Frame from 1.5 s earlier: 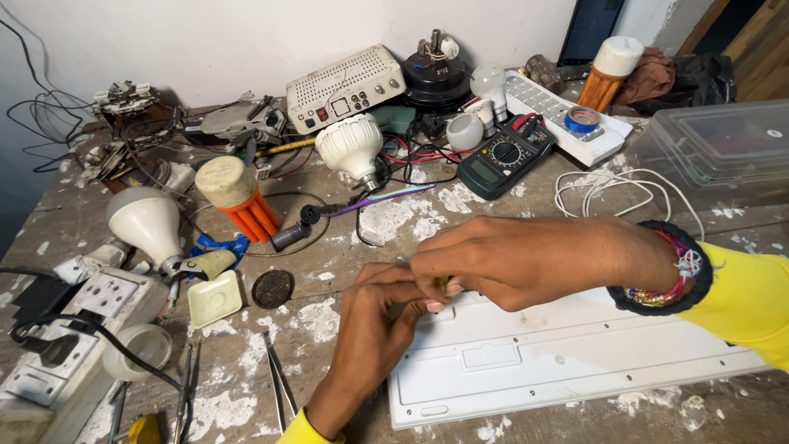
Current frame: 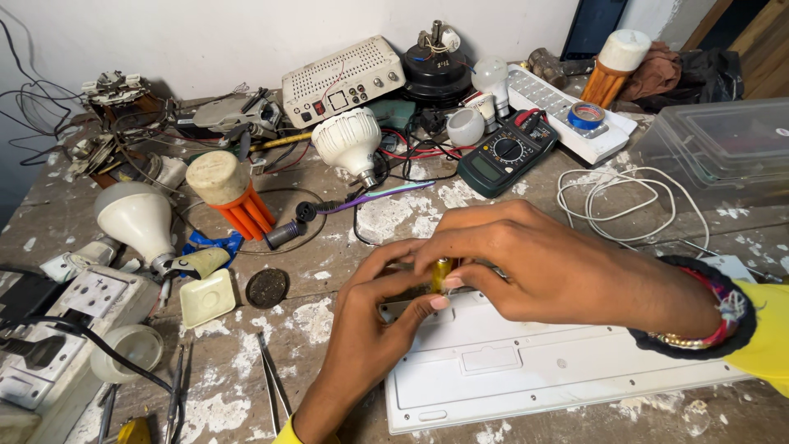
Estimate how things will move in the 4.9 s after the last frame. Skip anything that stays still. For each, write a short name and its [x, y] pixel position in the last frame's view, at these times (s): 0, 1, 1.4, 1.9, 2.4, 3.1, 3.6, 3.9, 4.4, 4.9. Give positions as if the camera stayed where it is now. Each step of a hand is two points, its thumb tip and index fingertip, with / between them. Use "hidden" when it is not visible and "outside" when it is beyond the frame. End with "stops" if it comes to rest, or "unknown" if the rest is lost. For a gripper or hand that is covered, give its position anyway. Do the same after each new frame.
small yellow-handled screwdriver: [440, 276] [487, 247] [500, 251] [491, 257] [494, 256] [480, 269] [493, 258] [488, 261] [481, 262] [475, 259]
left hand: [447, 306]/[442, 271] [436, 300]/[436, 277] [438, 303]/[438, 285] [461, 295]/[458, 270] [449, 306]/[472, 279] [467, 297]/[463, 283] [491, 288]/[480, 260] [486, 289]/[487, 267] [484, 280]/[487, 258] [493, 284]/[466, 257]
right hand: [453, 280]/[420, 265] [485, 260]/[477, 229] [500, 263]/[492, 232] [478, 268]/[498, 242] [479, 268]/[502, 244] [507, 261]/[463, 260] [496, 265]/[458, 228] [504, 270]/[461, 245] [491, 255]/[465, 243] [485, 282]/[493, 250]

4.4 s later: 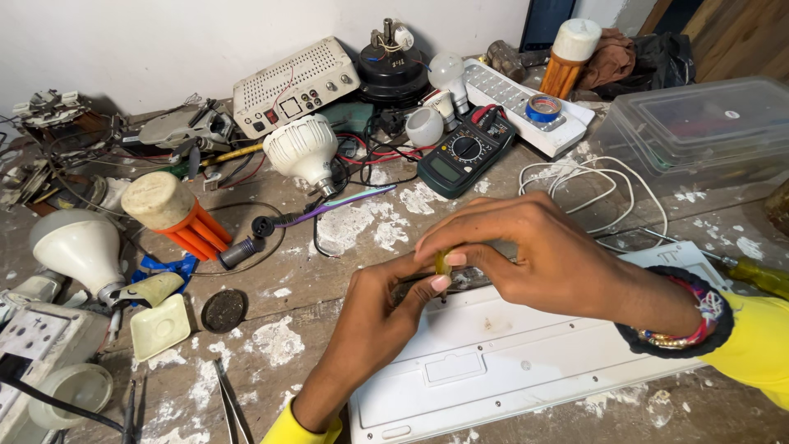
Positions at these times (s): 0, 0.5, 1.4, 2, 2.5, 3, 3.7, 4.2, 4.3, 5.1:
small yellow-handled screwdriver: [443, 266] [436, 265] [448, 270] [446, 266] [441, 257] [446, 258] [474, 234] [541, 227] [542, 226] [521, 249]
left hand: [448, 283]/[452, 260] [457, 287]/[429, 261] [456, 289]/[437, 262] [467, 294]/[436, 233] [457, 292]/[435, 243] [454, 296]/[430, 247] [486, 272]/[455, 203] [551, 265]/[532, 206] [548, 261]/[534, 207] [530, 277]/[533, 223]
right hand: [449, 261]/[420, 250] [444, 288]/[450, 255] [450, 276]/[448, 260] [441, 284]/[420, 255] [439, 280]/[420, 232] [444, 274]/[426, 243] [479, 247]/[459, 203] [543, 238]/[534, 200] [543, 239]/[535, 200] [537, 251]/[512, 233]

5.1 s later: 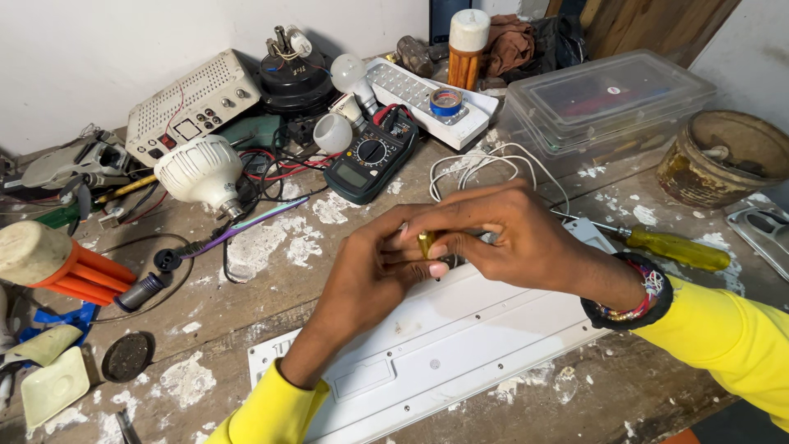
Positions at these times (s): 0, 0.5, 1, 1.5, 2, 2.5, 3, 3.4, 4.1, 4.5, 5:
small yellow-handled screwdriver: [429, 247] [436, 238] [435, 232] [440, 233] [444, 237] [439, 235] [436, 232] [433, 235] [441, 233] [443, 228] [447, 221]
left hand: [443, 273]/[441, 219] [442, 268]/[432, 226] [445, 251]/[431, 202] [456, 263]/[425, 187] [453, 268]/[417, 196] [442, 257]/[423, 194] [450, 261]/[436, 193] [448, 263]/[423, 197] [449, 261]/[430, 216] [449, 260]/[442, 211] [452, 256]/[443, 204]
right hand: [443, 246]/[412, 233] [436, 252]/[414, 214] [446, 232]/[417, 207] [439, 237]/[425, 214] [430, 255]/[429, 226] [439, 250]/[422, 222] [456, 230]/[451, 226] [436, 256]/[437, 214] [439, 254]/[432, 224] [444, 226]/[425, 200] [449, 222]/[430, 184]

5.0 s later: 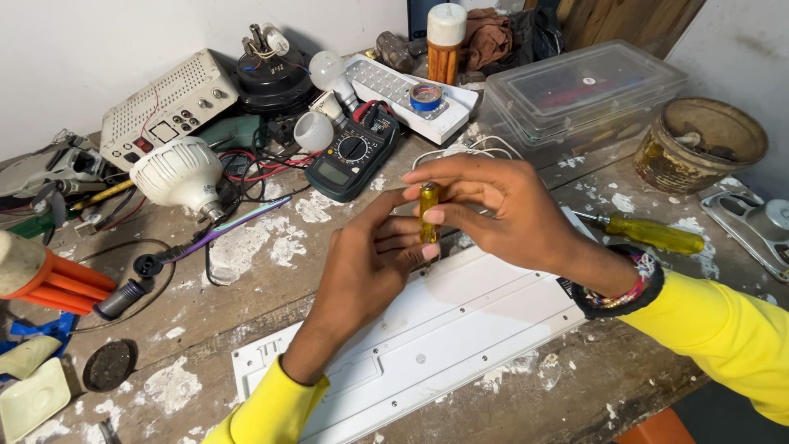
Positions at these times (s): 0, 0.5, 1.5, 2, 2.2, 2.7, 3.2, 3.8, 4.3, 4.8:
small yellow-handled screwdriver: [429, 215] [486, 194] [498, 196] [494, 197] [494, 198] [493, 203] [487, 204] [488, 202] [491, 210] [487, 199]
left hand: [435, 250]/[425, 198] [482, 224]/[480, 184] [483, 228]/[489, 182] [478, 231]/[493, 188] [466, 240]/[494, 188] [486, 236]/[500, 187] [488, 235]/[479, 191] [489, 230]/[485, 194] [501, 229]/[498, 194] [503, 234]/[484, 208]
right hand: [431, 216]/[411, 179] [490, 195]/[476, 162] [502, 194]/[488, 162] [496, 202]/[488, 167] [495, 203]/[489, 165] [494, 212]/[482, 188] [483, 216]/[473, 183] [496, 213]/[473, 184] [494, 207]/[477, 197] [486, 207]/[478, 175]

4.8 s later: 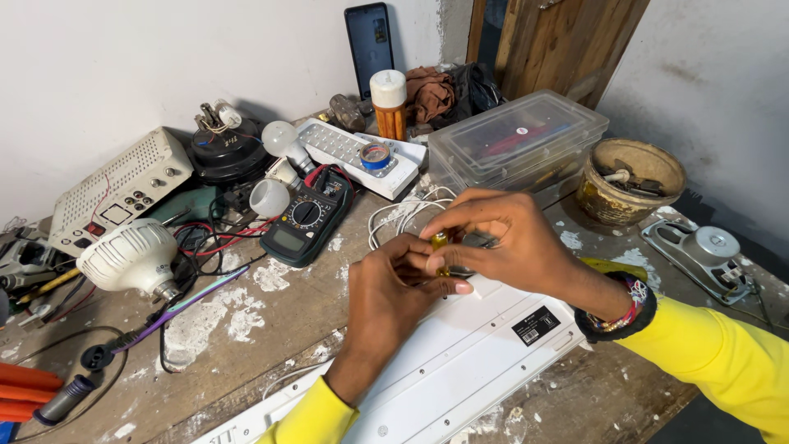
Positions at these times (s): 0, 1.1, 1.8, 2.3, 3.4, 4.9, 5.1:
small yellow-handled screwdriver: [440, 250] [440, 248] [447, 249] [447, 249] [461, 236] [508, 223] [509, 226]
left hand: [460, 283]/[440, 258] [450, 279]/[435, 248] [453, 286]/[440, 256] [458, 282]/[446, 247] [463, 272]/[460, 238] [509, 248]/[512, 230] [510, 249]/[504, 230]
right hand: [438, 260]/[426, 230] [444, 254]/[422, 226] [446, 264]/[427, 236] [449, 257]/[430, 233] [467, 240]/[451, 208] [521, 220]/[505, 203] [526, 222]/[502, 207]

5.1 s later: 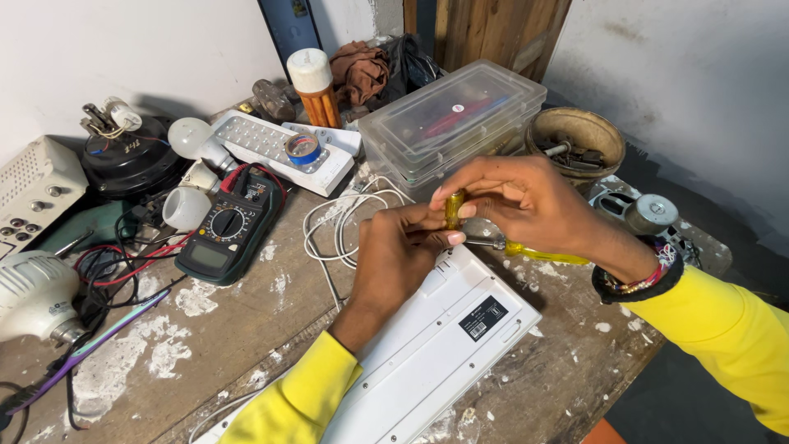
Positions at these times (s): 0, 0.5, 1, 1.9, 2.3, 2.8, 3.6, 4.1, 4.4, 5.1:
small yellow-handled screwdriver: [454, 212] [460, 203] [454, 204] [455, 210] [459, 209] [456, 209] [457, 202] [448, 208] [452, 210] [495, 219]
left hand: [458, 235]/[450, 215] [467, 234]/[467, 216] [462, 235]/[450, 220] [458, 233]/[460, 213] [468, 236]/[463, 207] [464, 239]/[455, 215] [467, 236]/[465, 211] [468, 247]/[439, 219] [480, 245]/[440, 215] [494, 252]/[495, 229]
right hand: [470, 207]/[442, 194] [463, 210]/[443, 184] [447, 217]/[432, 183] [461, 201]/[445, 185] [461, 206]/[447, 184] [455, 210]/[444, 187] [459, 203]/[441, 166] [451, 215]/[440, 171] [453, 217]/[445, 175] [496, 231]/[489, 190]

